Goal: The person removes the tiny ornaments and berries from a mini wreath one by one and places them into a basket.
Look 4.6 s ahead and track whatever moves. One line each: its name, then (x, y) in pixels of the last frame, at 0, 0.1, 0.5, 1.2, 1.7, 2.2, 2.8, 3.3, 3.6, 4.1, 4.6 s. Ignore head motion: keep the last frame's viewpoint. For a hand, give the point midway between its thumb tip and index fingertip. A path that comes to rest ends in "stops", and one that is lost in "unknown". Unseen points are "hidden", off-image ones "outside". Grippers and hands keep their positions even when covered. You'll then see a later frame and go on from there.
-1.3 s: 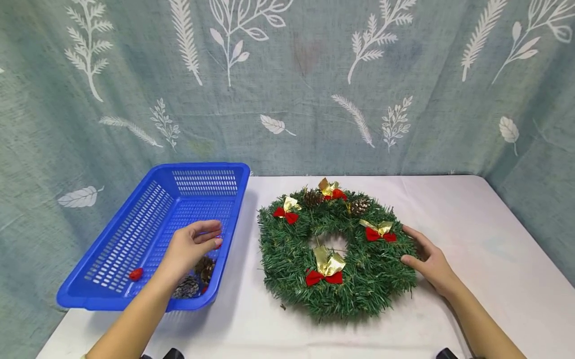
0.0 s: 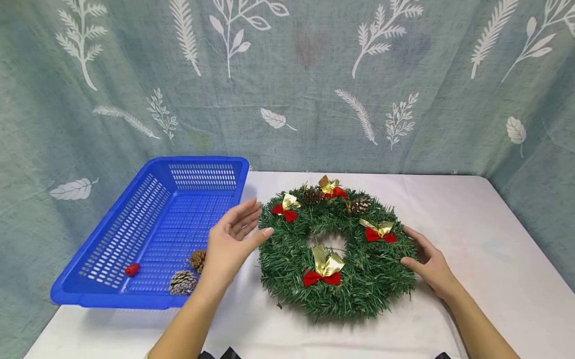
left hand: (253, 215) (264, 213) (292, 196) (299, 176) (302, 186) (306, 192) (307, 195) (307, 193) (308, 192) (305, 191) (309, 194)

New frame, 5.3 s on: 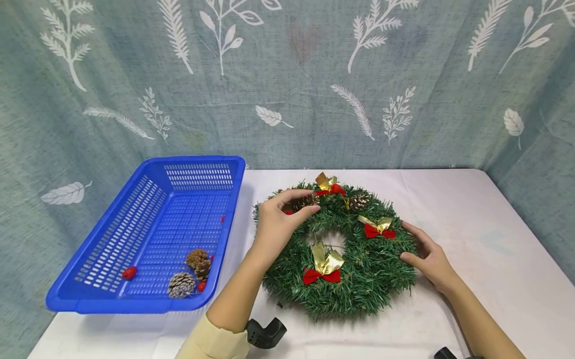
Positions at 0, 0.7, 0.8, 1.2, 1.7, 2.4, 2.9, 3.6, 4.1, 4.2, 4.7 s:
dark brown pine cone: (301, 201) (273, 213) (266, 214) (241, 218) (196, 216) (172, 233) (163, 241) (164, 251) (142, 252) stops
left hand: (306, 199) (277, 211) (270, 211) (244, 214) (198, 212) (172, 230) (161, 237) (161, 249) (156, 243) (153, 240) (153, 229)

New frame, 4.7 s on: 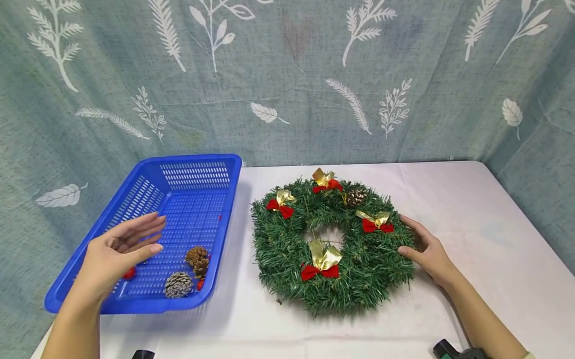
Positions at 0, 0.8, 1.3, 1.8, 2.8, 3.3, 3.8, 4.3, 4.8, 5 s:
left hand: (149, 230) (181, 215) (196, 200) (221, 182) (286, 168) (322, 167) (353, 167) (363, 180) (355, 189) (353, 193)

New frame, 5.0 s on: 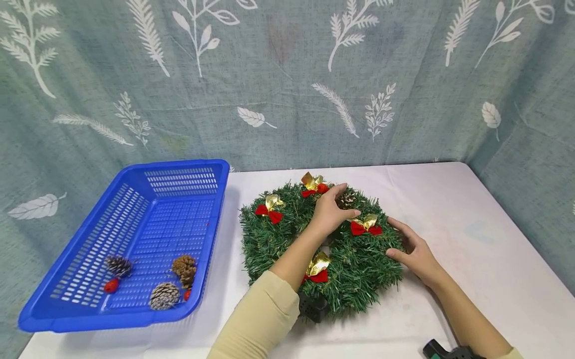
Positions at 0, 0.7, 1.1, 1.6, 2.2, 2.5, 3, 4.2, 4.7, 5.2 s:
white-tipped brown pine cone: (347, 199) (344, 202) (345, 204) (342, 200) (342, 193) (349, 196) (354, 203) (358, 239) (338, 240) (321, 228)
left hand: (342, 196) (342, 200) (343, 202) (340, 197) (339, 190) (349, 193) (353, 200) (358, 237) (339, 236) (325, 226)

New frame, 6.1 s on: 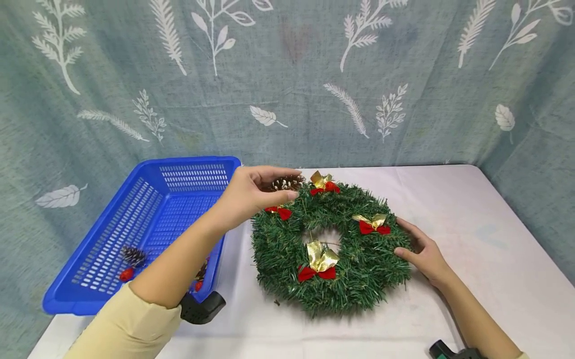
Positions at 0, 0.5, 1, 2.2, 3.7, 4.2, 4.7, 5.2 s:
white-tipped brown pine cone: (287, 183) (242, 157) (207, 154) (196, 186) (213, 208) stops
left hand: (288, 183) (243, 157) (208, 153) (194, 182) (194, 145) (212, 134) (241, 133) (271, 145)

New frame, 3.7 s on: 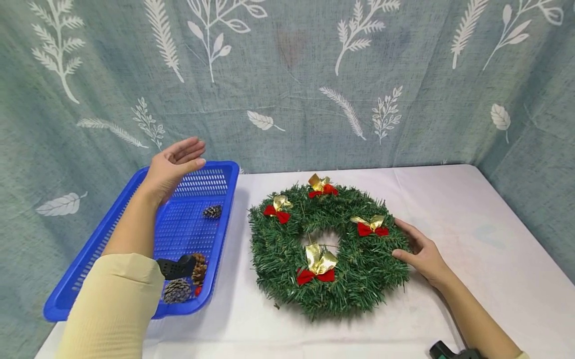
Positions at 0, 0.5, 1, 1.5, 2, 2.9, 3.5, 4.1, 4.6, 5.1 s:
small red berry: (328, 188) (328, 188) (328, 188) (328, 188) (328, 188) (327, 188) (327, 188) (328, 187) (324, 182) (312, 172)
left hand: (192, 150) (209, 139) (238, 138) (268, 149) (293, 163) (326, 179) (321, 186) (322, 188) (318, 181) (307, 173)

